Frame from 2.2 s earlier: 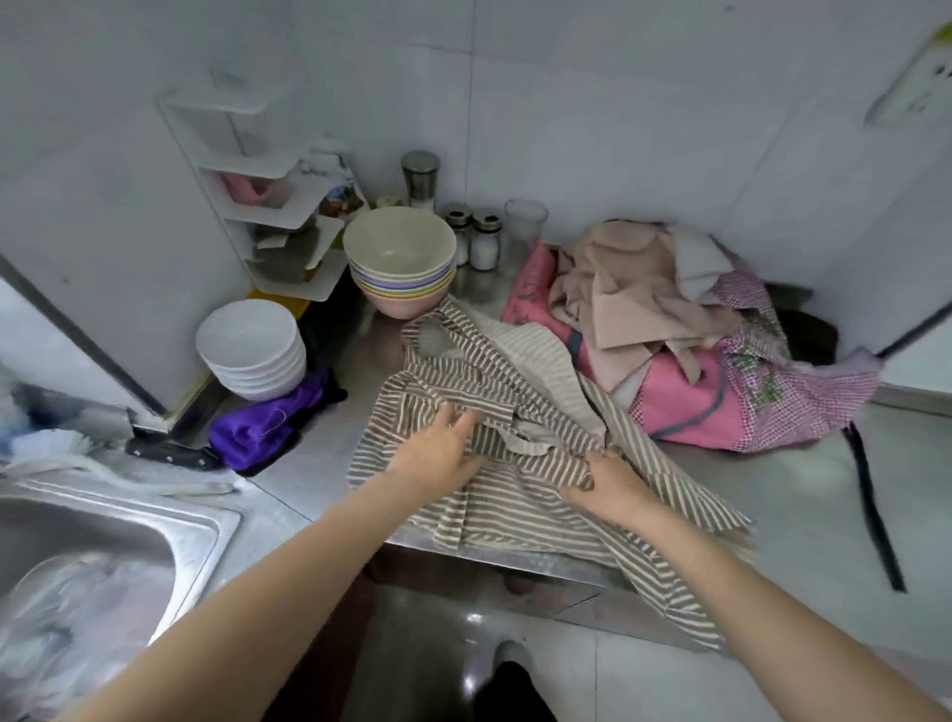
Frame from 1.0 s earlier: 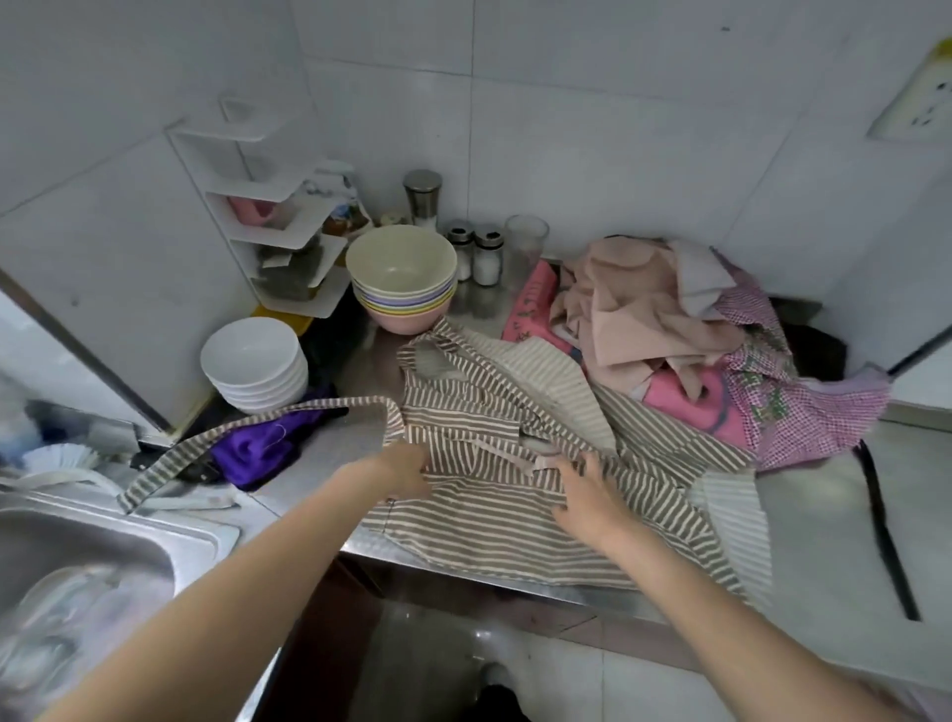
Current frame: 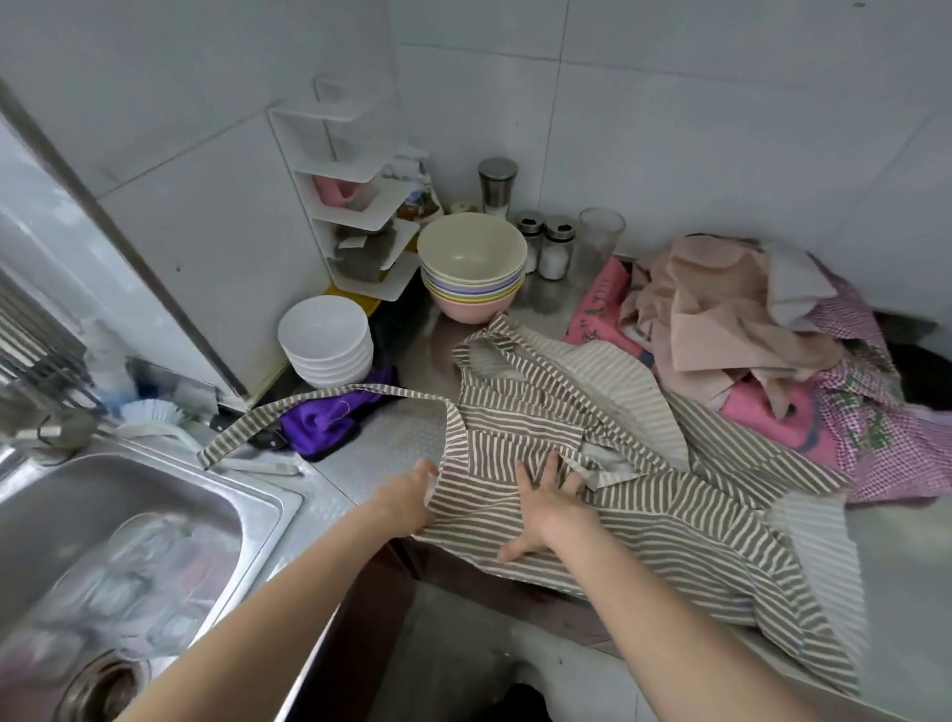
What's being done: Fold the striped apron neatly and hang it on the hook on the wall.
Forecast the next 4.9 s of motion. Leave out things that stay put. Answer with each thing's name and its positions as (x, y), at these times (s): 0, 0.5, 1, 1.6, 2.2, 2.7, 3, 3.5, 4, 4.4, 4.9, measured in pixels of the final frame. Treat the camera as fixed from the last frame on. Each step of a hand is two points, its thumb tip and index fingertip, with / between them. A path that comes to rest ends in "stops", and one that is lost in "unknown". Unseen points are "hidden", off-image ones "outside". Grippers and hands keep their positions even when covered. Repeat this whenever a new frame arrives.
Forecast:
brown and white striped apron: (625, 491) (611, 476) (621, 482) (660, 463) (638, 500) (620, 498) (614, 502) (614, 522) (635, 524) (607, 518) (616, 498)
left hand: (429, 513)/(433, 475) (583, 539)/(596, 464) (574, 550)/(605, 465) (589, 528)/(603, 467) (565, 403)/(572, 393) (483, 377)/(488, 380) (487, 353)/(456, 374) (499, 390)/(495, 410) (529, 456)/(529, 429) (531, 435)/(527, 418) (547, 353)/(550, 350)
right hand: (499, 554)/(519, 455) (653, 537)/(660, 510) (714, 507)/(738, 504) (742, 263)/(740, 255) (716, 482)/(710, 484) (639, 431)/(623, 416) (606, 429)/(620, 405) (678, 394)/(680, 376) (599, 501)/(604, 427) (530, 368)/(526, 384) (560, 342)/(558, 305)

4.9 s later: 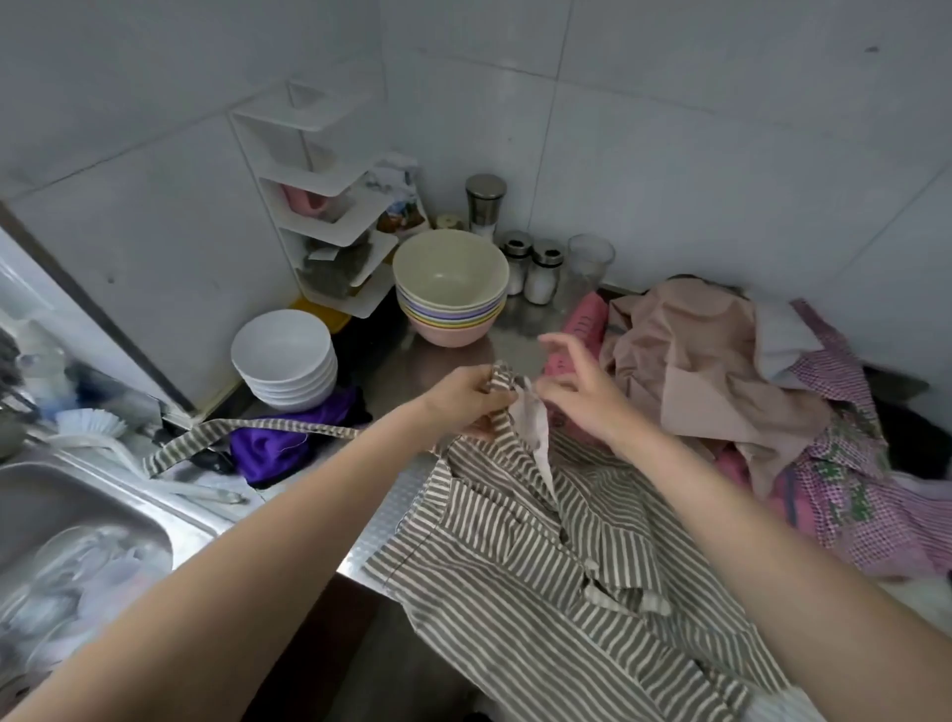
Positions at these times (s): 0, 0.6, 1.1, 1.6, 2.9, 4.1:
brown and white striped apron: (573, 566) (578, 577) (580, 573) (586, 569) (586, 579) (588, 591)
left hand: (514, 398)/(519, 394) (506, 392)/(517, 399) (515, 386)/(531, 406) (531, 370)/(535, 386) (474, 357)/(451, 353) (407, 478)/(448, 403)
right hand: (529, 388)/(531, 346) (543, 432)/(543, 407) (630, 390)/(627, 382) (544, 450)/(565, 417) (525, 465)/(537, 479) (534, 495)/(562, 435)

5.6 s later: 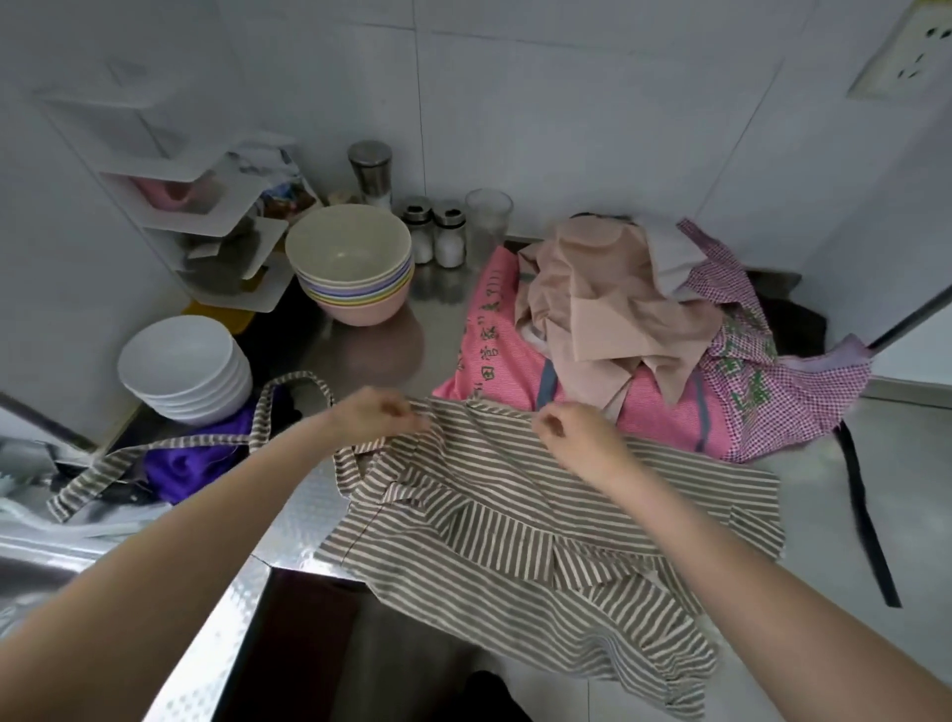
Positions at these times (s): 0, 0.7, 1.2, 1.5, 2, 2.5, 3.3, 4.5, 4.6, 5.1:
brown and white striped apron: (550, 536) (537, 512) (525, 507) (549, 504) (514, 499) (529, 505) (526, 521) stops
left hand: (430, 420)/(414, 429) (419, 411)/(414, 384) (392, 450)/(388, 447) (399, 447)/(384, 449) (379, 440)/(388, 413) (411, 484)/(441, 439) (552, 548)/(566, 474) (549, 519)/(595, 486) (548, 521)/(577, 475) (571, 484)/(581, 455)
right hand: (526, 418)/(530, 422) (470, 394)/(472, 366) (435, 356)/(434, 348) (428, 479)/(431, 412) (389, 478)/(385, 403) (551, 535)/(555, 471) (649, 612)/(678, 611) (704, 544)/(699, 530) (708, 539)/(704, 512) (600, 565)/(632, 503)

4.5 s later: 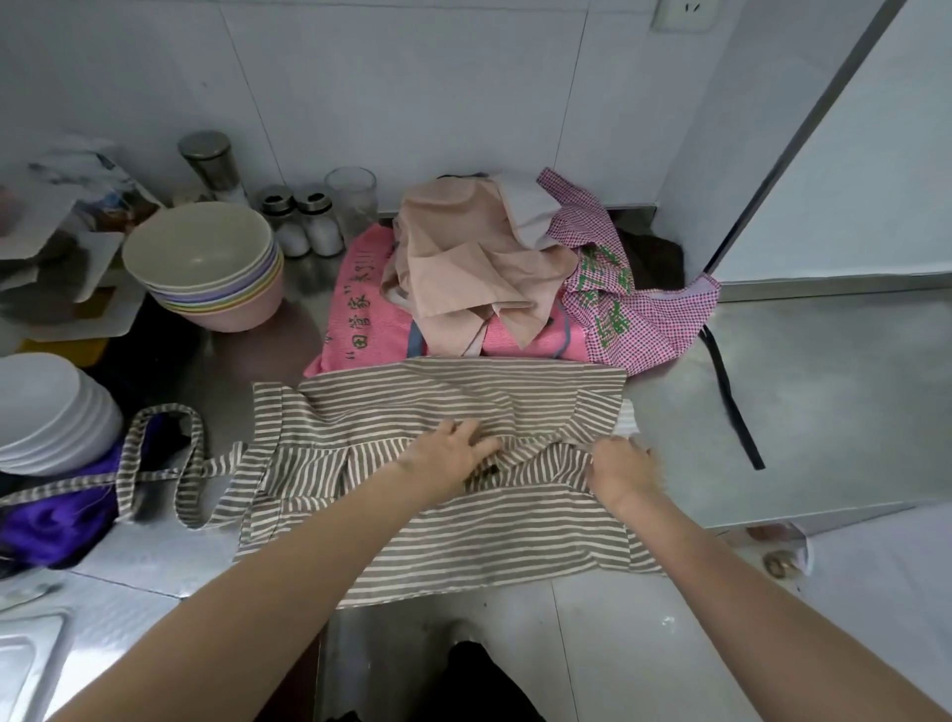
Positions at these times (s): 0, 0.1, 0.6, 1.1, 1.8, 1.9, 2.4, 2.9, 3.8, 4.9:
brown and white striped apron: (439, 476) (437, 480) (440, 474) (440, 472) (450, 476) (450, 476) (470, 484) (476, 494) (468, 454) (473, 465)
left hand: (460, 472)/(499, 432) (461, 475)/(482, 426) (475, 435)/(481, 406) (488, 501)/(509, 470) (436, 429)/(429, 432) (422, 467)/(420, 455) (425, 380)/(437, 350) (388, 409)/(402, 383) (356, 500)/(368, 456) (324, 433)/(354, 388)
right hand: (601, 458)/(598, 447) (603, 452)/(598, 431) (515, 501)/(536, 439) (555, 471)/(564, 452) (541, 423)/(547, 421) (486, 455)/(498, 429) (521, 444)/(536, 397) (557, 404)/(549, 385) (585, 473)/(560, 450) (424, 489)/(400, 417)

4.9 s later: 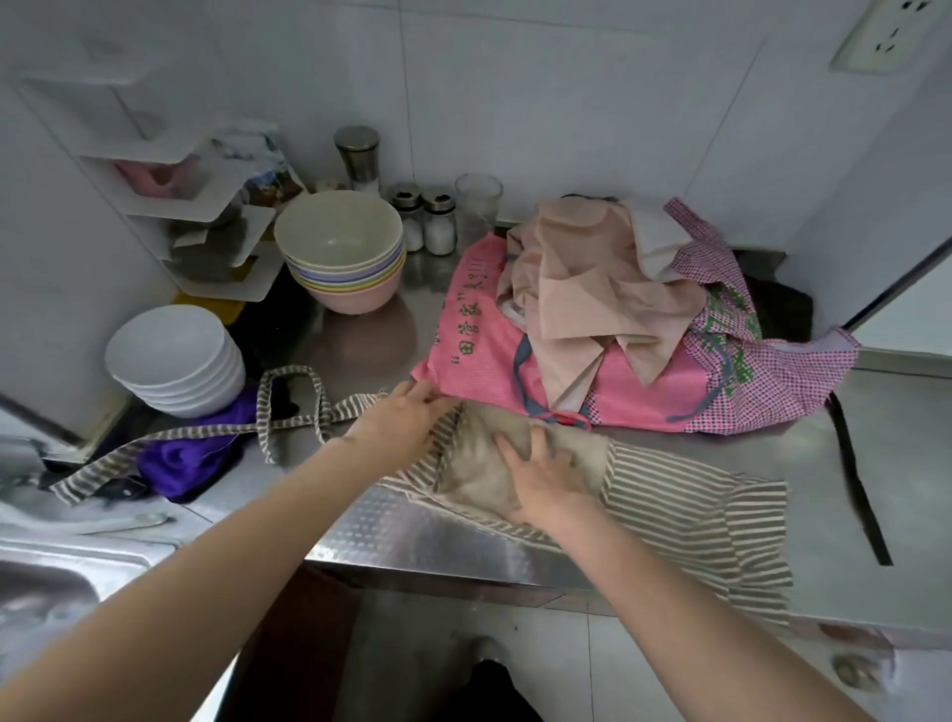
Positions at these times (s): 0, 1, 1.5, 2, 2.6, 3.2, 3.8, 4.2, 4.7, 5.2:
brown and white striped apron: (565, 491) (572, 487) (604, 489) (614, 490) (611, 496) (618, 492) (480, 426) (471, 446) (465, 443) (463, 437)
left hand: (425, 428)/(459, 390) (408, 428)/(396, 416) (401, 478)/(414, 460) (376, 405)/(391, 386) (419, 458)/(399, 484) (423, 480)/(411, 470) (403, 258)/(381, 244) (416, 425)/(408, 429) (421, 500)/(409, 509) (426, 520)/(431, 535)
right hand: (511, 505)/(496, 428) (531, 503)/(512, 429) (392, 458)/(421, 416) (429, 530)/(424, 421) (400, 490)/(425, 409) (438, 454)/(436, 429) (490, 290)/(503, 237) (492, 428)/(476, 411) (522, 487)/(504, 492) (432, 665)/(440, 525)

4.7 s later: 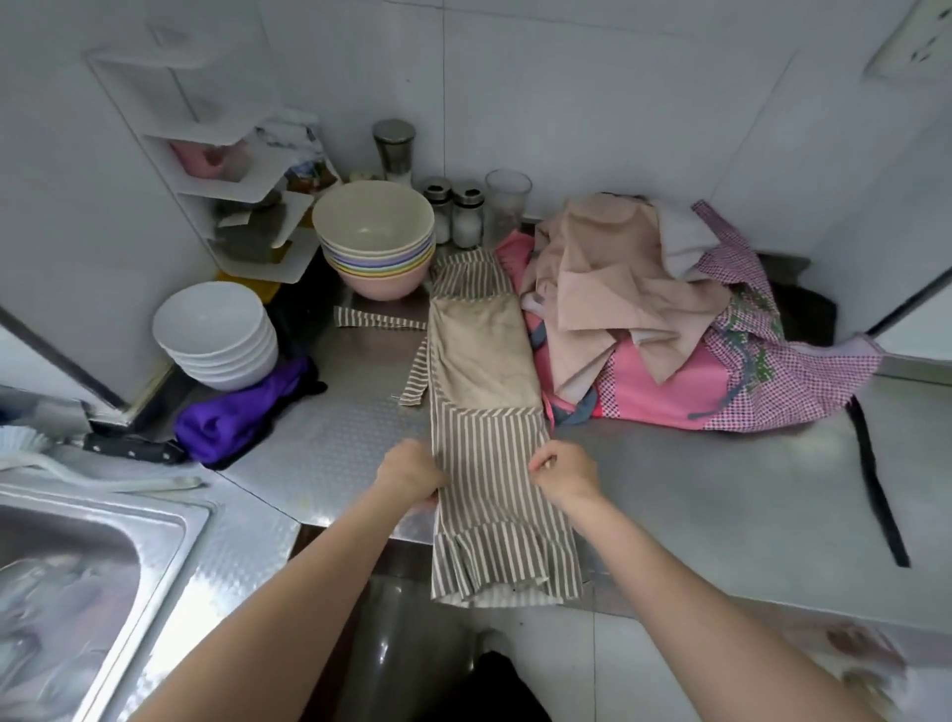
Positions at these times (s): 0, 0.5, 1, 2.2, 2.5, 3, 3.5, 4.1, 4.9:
brown and white striped apron: (488, 424) (487, 418) (493, 428) (488, 433) (488, 432) (489, 413) (490, 430) (486, 407) (478, 408)
left hand: (443, 477)/(431, 486) (449, 495)/(452, 511) (451, 552)/(435, 561) (426, 559)/(453, 552) (439, 562)/(455, 539) (435, 540)/(434, 522) (438, 526)/(454, 515) (426, 542)/(428, 538) (431, 500)/(424, 525)
right hand: (541, 470)/(524, 473) (452, 630)/(462, 500) (531, 494)/(503, 470) (596, 568)/(524, 507) (583, 559)/(523, 503) (550, 517)/(539, 499) (579, 556)/(528, 501) (539, 505)/(548, 532) (538, 473)/(544, 505)

